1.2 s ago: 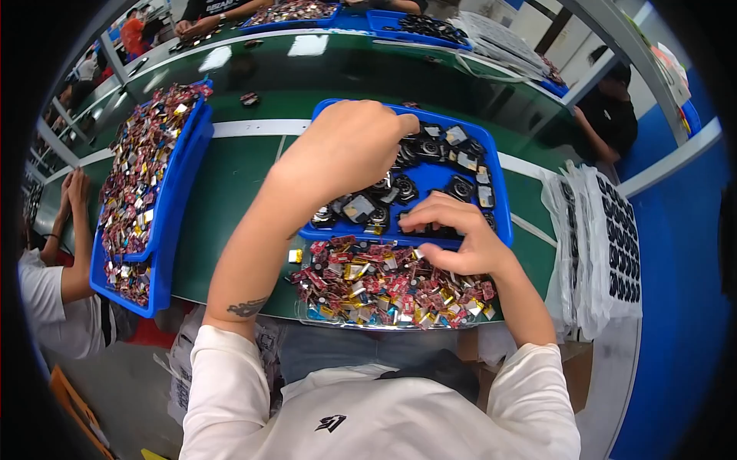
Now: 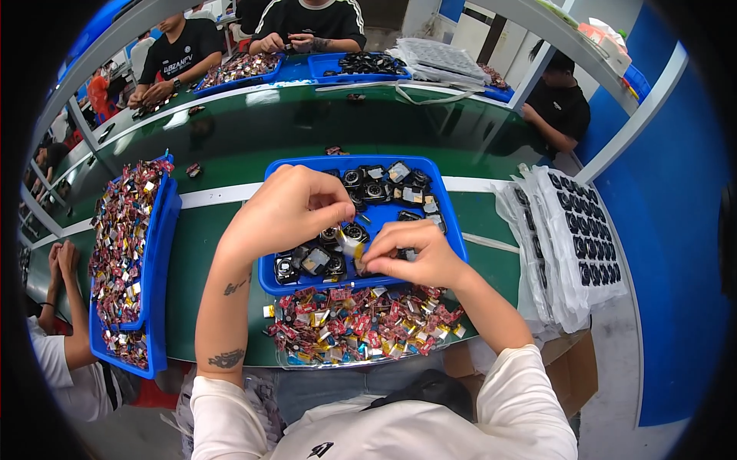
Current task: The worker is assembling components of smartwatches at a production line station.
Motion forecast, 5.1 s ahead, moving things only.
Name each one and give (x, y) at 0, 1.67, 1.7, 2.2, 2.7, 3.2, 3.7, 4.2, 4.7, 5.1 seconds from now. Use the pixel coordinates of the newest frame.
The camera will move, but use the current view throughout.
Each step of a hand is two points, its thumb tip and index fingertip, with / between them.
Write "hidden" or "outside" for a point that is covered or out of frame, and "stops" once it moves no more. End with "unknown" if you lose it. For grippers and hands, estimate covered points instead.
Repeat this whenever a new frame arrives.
red circuit board with battery: (358, 230) (345, 188) (345, 189) (338, 192) (320, 186) (323, 187) (317, 177) (329, 176) (330, 177) (352, 164)
black smartwatch case: (357, 235) (357, 235) (357, 235) (357, 235) (357, 235) (366, 234) (364, 197) (376, 175) (379, 179) (399, 175)
left hand: (350, 215)/(344, 212) (363, 192)/(359, 185) (363, 192)/(358, 185) (371, 196)/(369, 192) (358, 189)/(356, 185) (363, 191)/(358, 191) (358, 178)/(358, 176) (351, 173)/(349, 170) stops
right hand: (373, 267)/(368, 261) (384, 182)/(381, 169) (383, 183)/(381, 170) (389, 195)/(388, 195) (387, 212)/(380, 201) (373, 250)/(367, 219) (369, 195)/(364, 189) (368, 177)/(357, 156) (365, 181)/(358, 165) (387, 161)/(380, 151)

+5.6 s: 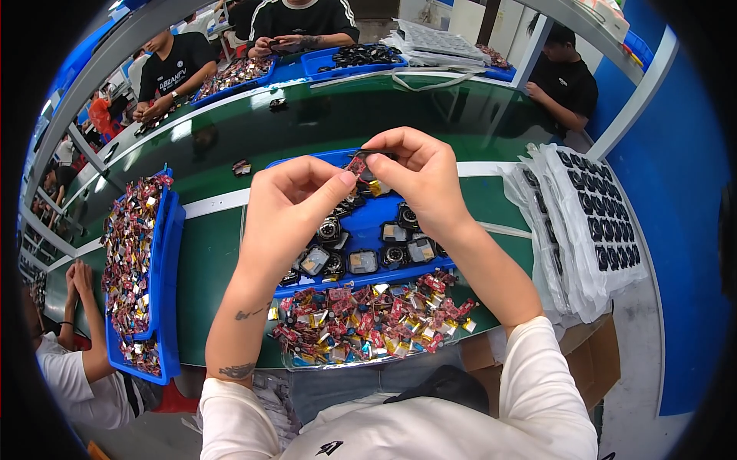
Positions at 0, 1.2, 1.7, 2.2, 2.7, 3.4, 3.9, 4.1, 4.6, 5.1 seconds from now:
red circuit board with battery: (357, 168) (366, 144) (311, 151) stops
black smartwatch case: (373, 163) (372, 140) (312, 152) stops
red circuit board with battery: hidden hidden hidden hidden hidden hidden (312, 281) (330, 216) (352, 172) (358, 175)
left hand: (350, 181)/(344, 185) (409, 406)/(433, 420) (442, 398)/(455, 395) (418, 395)/(426, 385) (407, 413)/(404, 399) (375, 233)/(371, 218) (342, 201)/(358, 186) (323, 181)/(319, 175) (339, 182)/(328, 173) (350, 186)/(345, 176)
right hand: (369, 158)/(365, 147) (400, 126)/(404, 127) (408, 114)/(410, 110) (356, 168)/(356, 165) (339, 231)/(337, 224) (314, 310)/(304, 298) (320, 279)/(308, 265) (329, 203)/(324, 196) (358, 186)/(359, 166) (366, 166)/(375, 161)

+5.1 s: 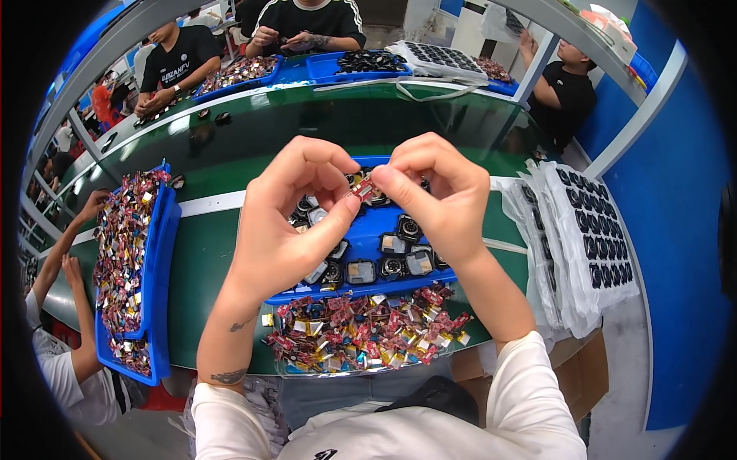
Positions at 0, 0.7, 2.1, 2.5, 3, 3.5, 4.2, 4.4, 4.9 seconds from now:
red circuit board with battery: (366, 189) (344, 194) (338, 202) (320, 190) (312, 197) (323, 188) (320, 192) (326, 196) (357, 185)
black smartwatch case: (360, 271) (360, 271) (360, 271) (360, 271) (358, 269) (355, 176) (355, 182) (358, 186) (373, 169)
left hand: (358, 199)/(353, 188) (342, 182)/(342, 172) (361, 202)/(361, 198) (350, 190)/(351, 187) (351, 187)/(347, 193) (343, 179)/(341, 186) (339, 178)/(339, 183) (345, 184)/(344, 183) (348, 183)/(347, 167)
right hand: (375, 180)/(384, 175) (363, 200)/(363, 195) (384, 200)/(381, 200) (380, 189)/(385, 180) (366, 271)/(365, 255) (362, 178)/(364, 156) (355, 183)/(346, 160) (359, 180)/(352, 163) (377, 157)/(372, 148)

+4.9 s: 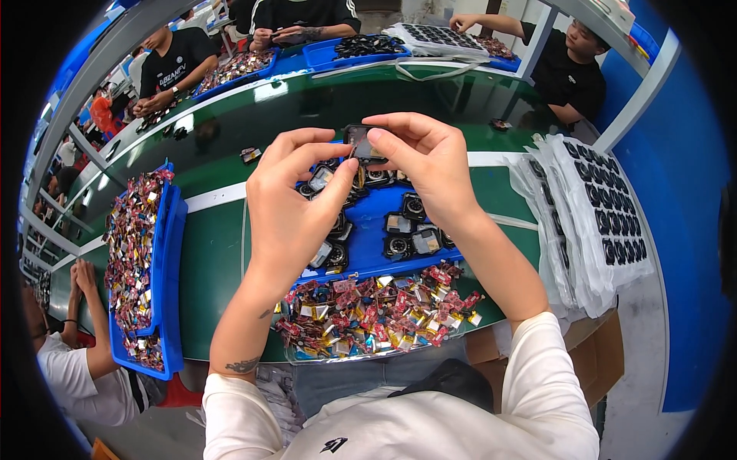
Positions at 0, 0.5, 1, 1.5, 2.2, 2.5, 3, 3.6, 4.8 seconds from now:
red circuit board with battery: (350, 161) (361, 158) (361, 146) (344, 130) (332, 140) stops
black smartwatch case: (366, 144) (379, 155) (370, 142) (341, 130) (332, 142) stops
red circuit board with battery: hidden hidden hidden hidden (347, 288) (352, 220) (372, 168) (378, 174) (343, 180)
left hand: (345, 162)/(343, 146) (352, 160)/(349, 154) (350, 153)/(346, 141) (337, 127)/(323, 128) (330, 285)/(349, 274) (345, 225)/(350, 216) (353, 156)/(368, 168) (364, 169)/(370, 164) (354, 172)/(354, 175)
right hand: (373, 134)/(368, 125) (368, 151)/(370, 137) (369, 147)/(366, 133) (458, 79)/(455, 68) (382, 151)/(389, 152) (374, 213)/(373, 197) (396, 157)/(396, 140) (395, 162)/(396, 156) (381, 165)/(372, 156)

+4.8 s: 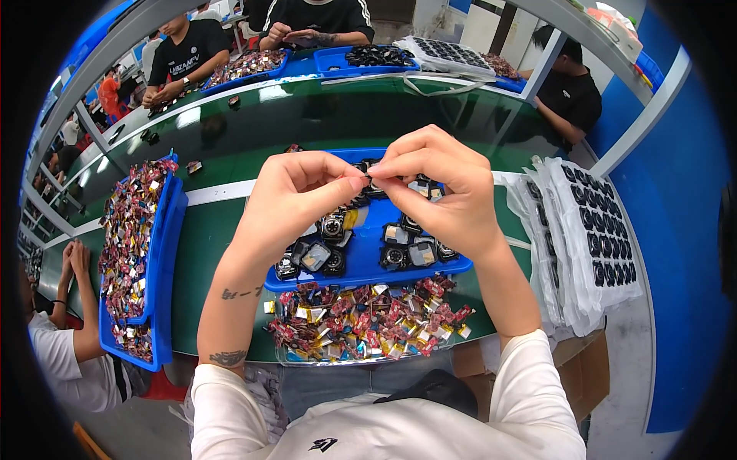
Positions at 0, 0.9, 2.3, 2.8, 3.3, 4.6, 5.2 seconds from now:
red circuit board with battery: (349, 187) (342, 184) (340, 186) (357, 177) (379, 169) (483, 149) (457, 153)
black smartwatch case: hidden hidden (377, 178) (383, 161) (400, 162) (483, 148) (457, 153)
left hand: (361, 181)/(360, 184) (358, 175)/(355, 180) (362, 173)/(366, 177) (369, 169)/(368, 163) (376, 185)/(374, 178) (302, 111)/(297, 170) (346, 171)/(355, 132)
right hand: (387, 177)/(380, 167) (390, 189)/(387, 182) (375, 181)/(367, 162) (383, 161)/(378, 148) (397, 153)/(400, 143) (485, 143)/(487, 145) (358, 282)/(352, 269)

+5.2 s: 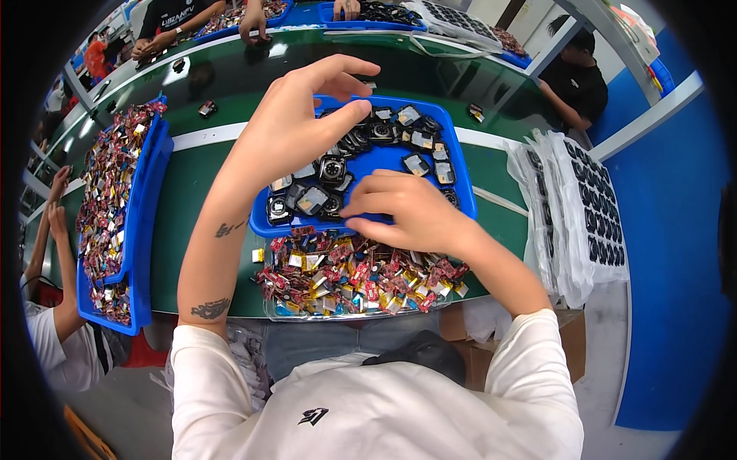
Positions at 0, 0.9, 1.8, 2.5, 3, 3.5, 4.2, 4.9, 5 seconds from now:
red circuit board with battery: hidden (363, 142) (370, 102) (344, 93) (350, 112) (341, 109) (341, 111) (346, 117) (356, 114)
red circuit board with battery: hidden (377, 170) (362, 208) stops
left hand: (361, 105)/(374, 68) (360, 122)/(352, 126) (360, 102)/(345, 100) (375, 101)/(373, 102) (389, 118)/(385, 118) (377, 118)/(373, 119) (377, 105)/(376, 106) (376, 108)/(377, 107) (382, 107)/(381, 103)
right hand: (358, 228)/(351, 214) (382, 141)/(379, 137) (389, 124)/(381, 108) (411, 100)/(405, 82) (405, 104)/(403, 119) (411, 138)/(410, 125) (396, 108)/(391, 86) (395, 111)/(388, 97) (398, 106)/(393, 93)

